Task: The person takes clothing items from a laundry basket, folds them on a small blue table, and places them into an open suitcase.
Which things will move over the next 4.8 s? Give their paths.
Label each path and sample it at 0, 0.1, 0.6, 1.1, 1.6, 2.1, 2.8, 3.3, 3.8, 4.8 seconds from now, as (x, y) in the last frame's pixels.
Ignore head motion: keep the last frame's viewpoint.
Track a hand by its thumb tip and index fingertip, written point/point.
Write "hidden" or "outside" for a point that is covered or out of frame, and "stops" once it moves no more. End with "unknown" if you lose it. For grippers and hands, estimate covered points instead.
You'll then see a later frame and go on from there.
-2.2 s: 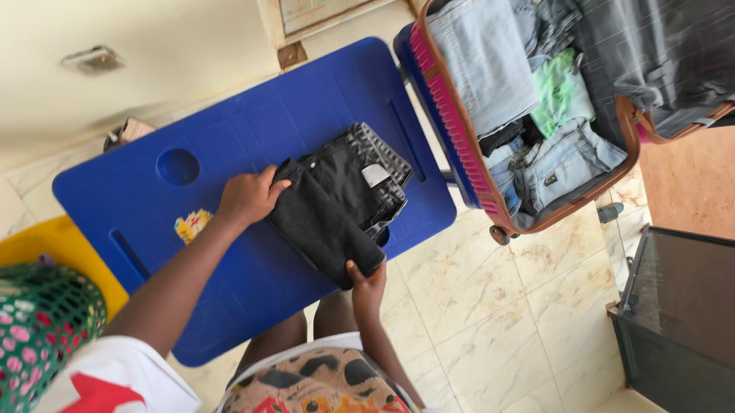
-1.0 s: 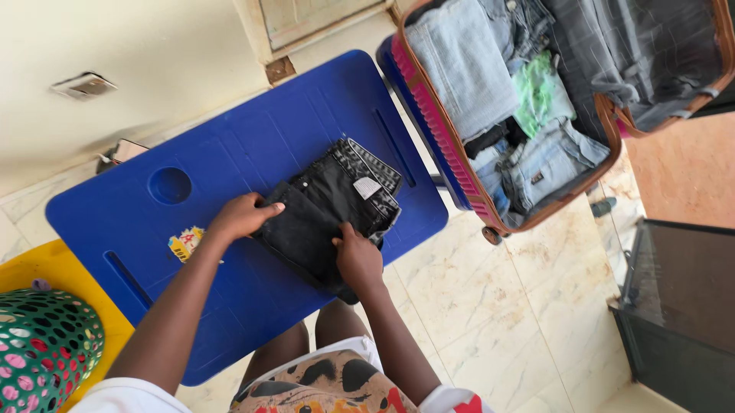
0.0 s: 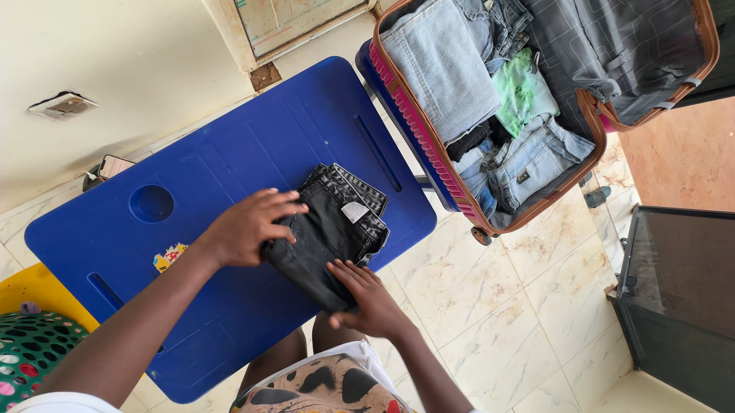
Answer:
black denim shorts: (325, 235) (332, 242) (337, 221) (325, 207) (320, 200) (322, 220) (351, 231) (490, 222) (536, 204) (517, 66)
left hand: (273, 249)/(286, 242) (285, 253)/(298, 243) (298, 192)/(301, 189) (285, 190)/(275, 191) (285, 187)/(264, 194) (285, 203)/(261, 218) (334, 270)/(329, 242) (426, 255)/(466, 244) (551, 221)/(520, 203) (517, 85)/(489, 88)
right hand: (329, 326)/(330, 265) (345, 349)/(346, 279) (381, 268)/(392, 249) (376, 206)/(388, 199) (323, 199)/(342, 168) (359, 220)/(398, 214) (393, 250)/(367, 239) (533, 233)/(502, 221) (585, 197)/(560, 184) (566, 70)/(581, 34)

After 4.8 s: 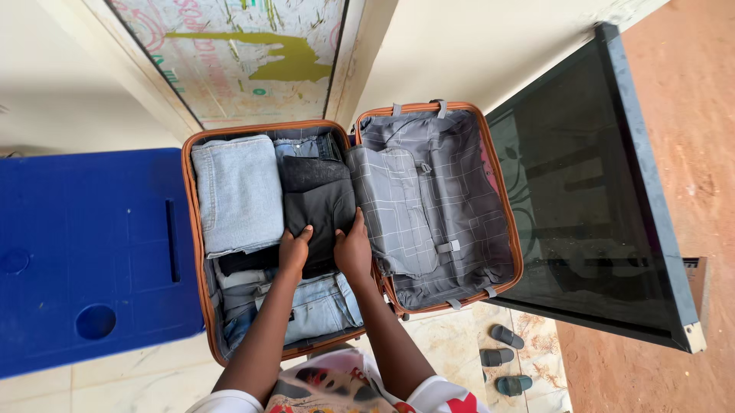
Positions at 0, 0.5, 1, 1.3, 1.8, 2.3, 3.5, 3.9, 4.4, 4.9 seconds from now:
black denim shorts: (318, 211) (318, 216) (310, 217) (312, 218) (311, 219) (313, 258) stops
left hand: (311, 226)/(302, 219) (310, 234)/(301, 231) (338, 250)/(304, 220) (334, 252)/(301, 224) (326, 270)/(307, 240) (277, 324)/(272, 289) (26, 402)/(27, 377) outside outside outside
right hand: (339, 230)/(362, 207) (346, 233)/(360, 213) (305, 213)/(312, 184) (299, 222)/(310, 191) (304, 235)/(311, 205) (306, 311)/(320, 276) (40, 391)/(48, 354) outside outside outside

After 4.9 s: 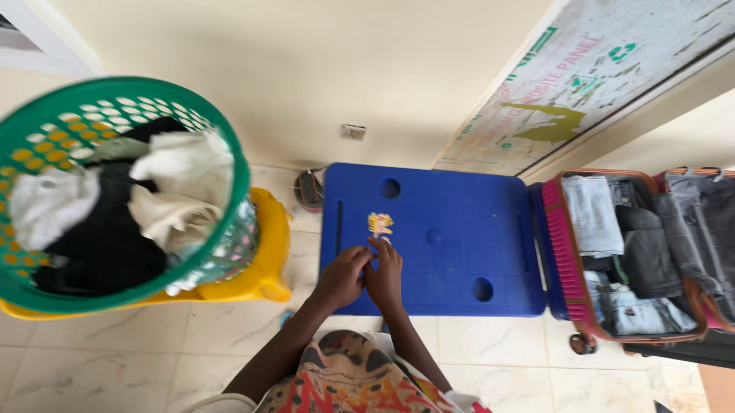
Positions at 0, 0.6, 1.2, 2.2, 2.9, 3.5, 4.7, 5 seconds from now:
black T-shirt with white logo: (101, 259) (101, 259) (100, 255) (128, 225) (262, 251) (330, 237) (469, 232) (465, 226)
left hand: (365, 274)/(374, 256) (307, 243)/(313, 214) (111, 211)/(120, 192) (120, 217)/(154, 210) (249, 210)/(283, 215) (325, 230)/(333, 234) (458, 244)/(449, 234) (476, 248)/(461, 235)
right hand: (366, 261)/(371, 238) (313, 228)/(314, 207) (116, 233)/(136, 206) (153, 193)/(155, 189) (259, 257)/(298, 227) (354, 253)/(358, 236) (474, 246)/(476, 233) (474, 248)/(477, 227)

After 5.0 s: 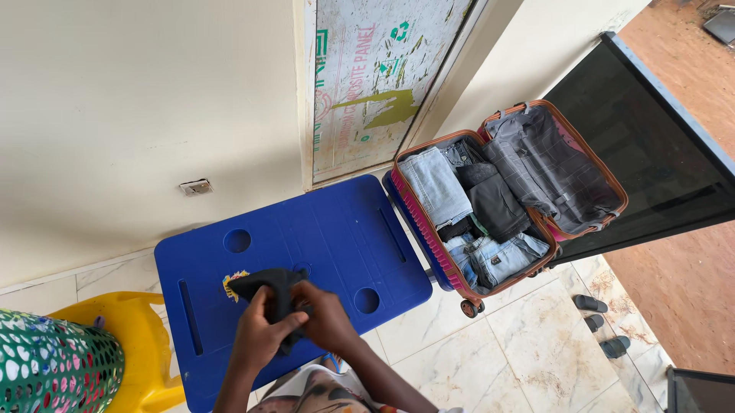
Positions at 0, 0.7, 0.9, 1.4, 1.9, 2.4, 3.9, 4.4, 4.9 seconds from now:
black T-shirt with white logo: (276, 298) (286, 337) (288, 335) (284, 277) (310, 290) (303, 205) (312, 279) (337, 295) (337, 287)
left hand: (303, 311)/(289, 300) (294, 316)/(293, 305) (294, 295)/(289, 288) (226, 263)/(231, 263) (300, 289)/(287, 270) (202, 202)/(197, 199) (342, 310)/(314, 276) (337, 313)/(345, 288) (344, 325)/(336, 296)
right hand: (298, 315)/(291, 292) (296, 320)/(296, 286) (317, 297)/(311, 281) (331, 257)/(333, 242) (320, 246)/(320, 235) (407, 145)/(404, 132) (320, 289)/(309, 275) (322, 277)/(310, 269) (327, 274)/(313, 273)

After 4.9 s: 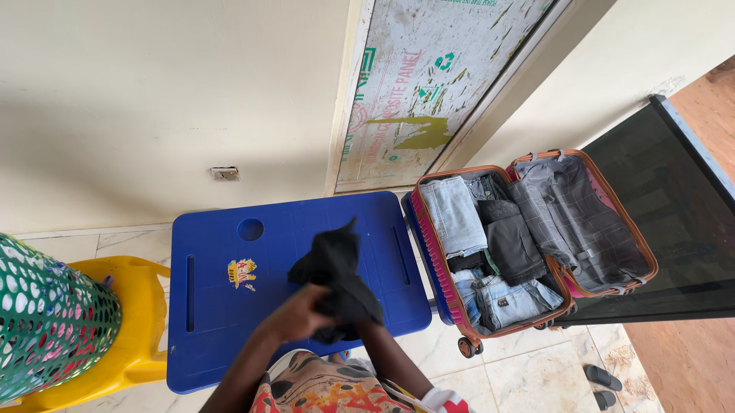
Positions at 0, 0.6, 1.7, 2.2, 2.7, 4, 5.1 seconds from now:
black T-shirt with white logo: (339, 285) (298, 294) (314, 288) (334, 297) (324, 289) (332, 294) (277, 281)
left hand: (337, 321)/(335, 292) (309, 275)/(305, 271) (295, 275)/(305, 278) (340, 302)/(348, 284) (268, 318)/(272, 301) (298, 295)/(298, 297) (195, 281)/(184, 271)
right hand: (332, 269)/(319, 266) (317, 277)/(306, 284) (358, 272)/(353, 268) (326, 307)/(317, 284) (398, 253)/(376, 250) (335, 296)/(332, 266) (378, 254)/(389, 242)

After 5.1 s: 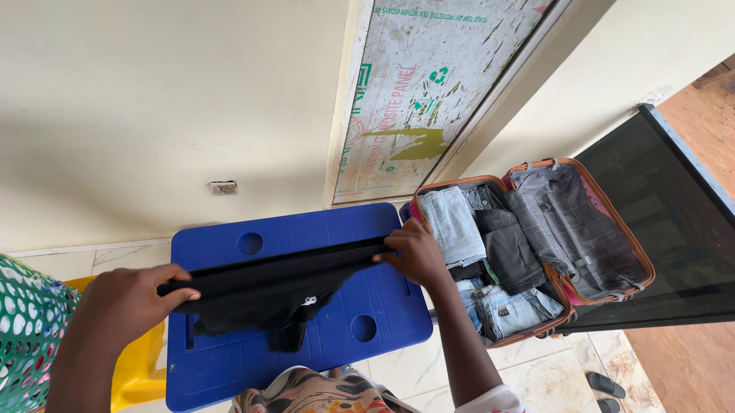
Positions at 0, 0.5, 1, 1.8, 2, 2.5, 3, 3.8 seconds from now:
black T-shirt with white logo: (276, 293) (278, 262) (311, 310) (317, 291) (292, 307) (302, 249) (297, 287) (309, 268)
left hand: (194, 295)/(182, 285) (175, 258)/(160, 256) (303, 317)/(295, 295) (234, 323)/(224, 297) (203, 340)/(202, 321) (179, 246)/(199, 219) (246, 372)/(252, 353) (276, 244)/(275, 233)
right hand: (376, 262)/(386, 250) (396, 214)/(396, 205) (323, 279)/(310, 265) (413, 254)/(414, 252) (420, 270)/(419, 265) (429, 215)/(424, 205) (405, 315)/(392, 306) (377, 233)/(387, 232)

